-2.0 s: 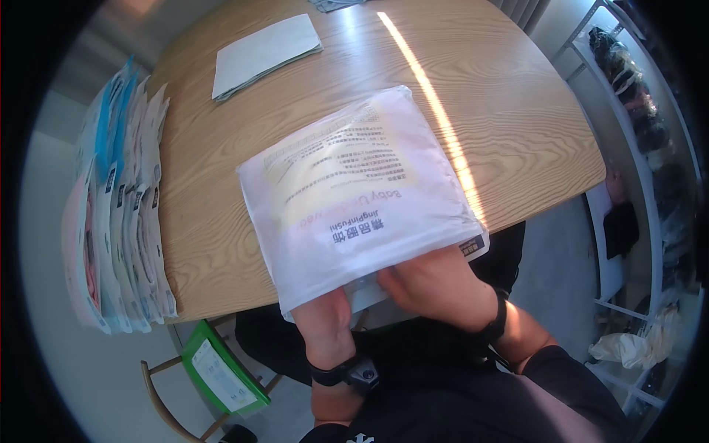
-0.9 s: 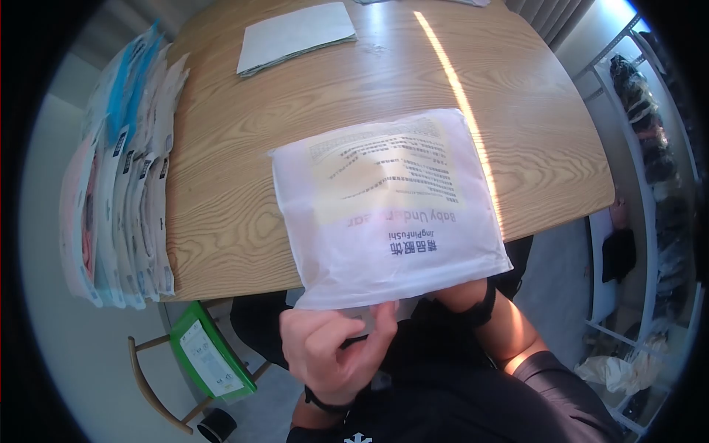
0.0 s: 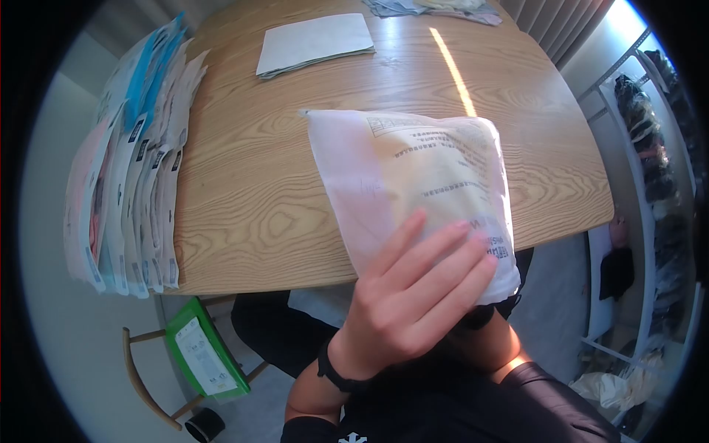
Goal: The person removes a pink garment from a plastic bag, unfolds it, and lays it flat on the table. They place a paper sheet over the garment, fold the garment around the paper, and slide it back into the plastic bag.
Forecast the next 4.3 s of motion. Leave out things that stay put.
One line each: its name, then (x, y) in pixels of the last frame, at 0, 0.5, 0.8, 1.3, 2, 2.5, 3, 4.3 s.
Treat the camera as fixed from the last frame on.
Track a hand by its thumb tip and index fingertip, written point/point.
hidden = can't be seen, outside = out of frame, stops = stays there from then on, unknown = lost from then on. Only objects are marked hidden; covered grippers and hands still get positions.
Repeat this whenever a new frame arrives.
translucent printed plastic bag: (415, 199) (390, 201) (383, 206) (380, 203) (373, 219) (375, 200) (404, 198) (377, 199)
left hand: (470, 284)/(486, 259) (421, 270)/(438, 255) (334, 274)/(337, 242) (319, 278)/(330, 252) (313, 217)/(305, 209) (369, 185)/(377, 162) (337, 195)/(350, 167) (321, 175)/(352, 155)
right hand: (415, 273)/(409, 247) (396, 228)/(392, 203) (372, 232)/(367, 210) (364, 240)/(356, 222) (439, 169)/(437, 153) (393, 256)/(396, 251) (371, 278)/(364, 260) (374, 261)/(367, 242)

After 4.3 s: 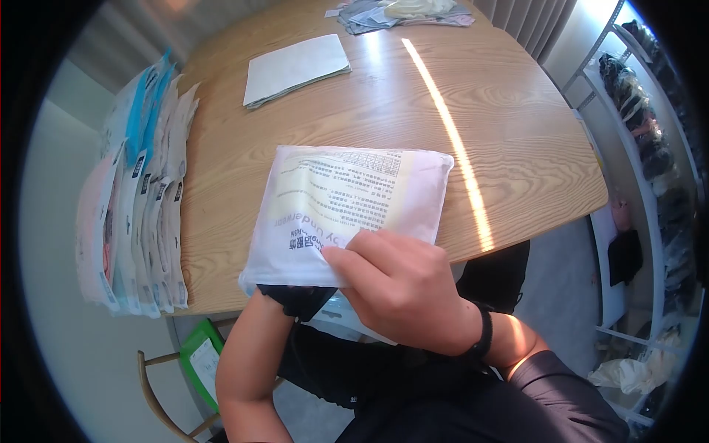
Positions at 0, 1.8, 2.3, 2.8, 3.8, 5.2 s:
translucent printed plastic bag: (349, 213) (320, 211) (348, 197) (349, 206) (358, 195) (378, 180)
folded pink garment: hidden hidden hidden hidden (353, 205) (329, 210)
left hand: (301, 196)/(328, 175) (317, 238)/(327, 213) (384, 218)/(372, 179) (306, 209)/(321, 190) (270, 222)/(265, 212) (295, 193)/(297, 169)
right hand: (348, 269)/(336, 252) (406, 273)/(389, 222) (407, 268)/(381, 237) (400, 286)/(374, 258) (418, 159)/(393, 130) (343, 219)/(336, 206)

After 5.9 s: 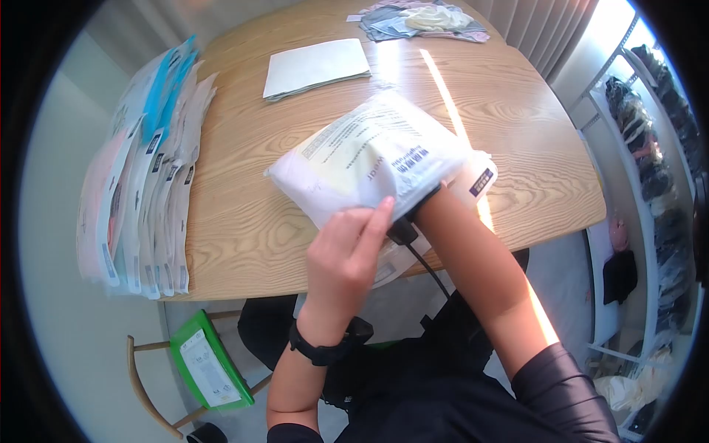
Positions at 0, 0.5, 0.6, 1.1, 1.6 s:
translucent printed plastic bag: (374, 168) (364, 186) (368, 190) (368, 191) (384, 194)
left hand: (377, 227)/(390, 202) (360, 242)/(338, 202) (369, 232)/(343, 186) (382, 240)/(355, 190) (307, 343)/(298, 334)
right hand: (350, 158)/(353, 141) (410, 283)/(385, 264) (392, 260)/(369, 228) (385, 185)/(381, 149) (426, 282)/(410, 245)

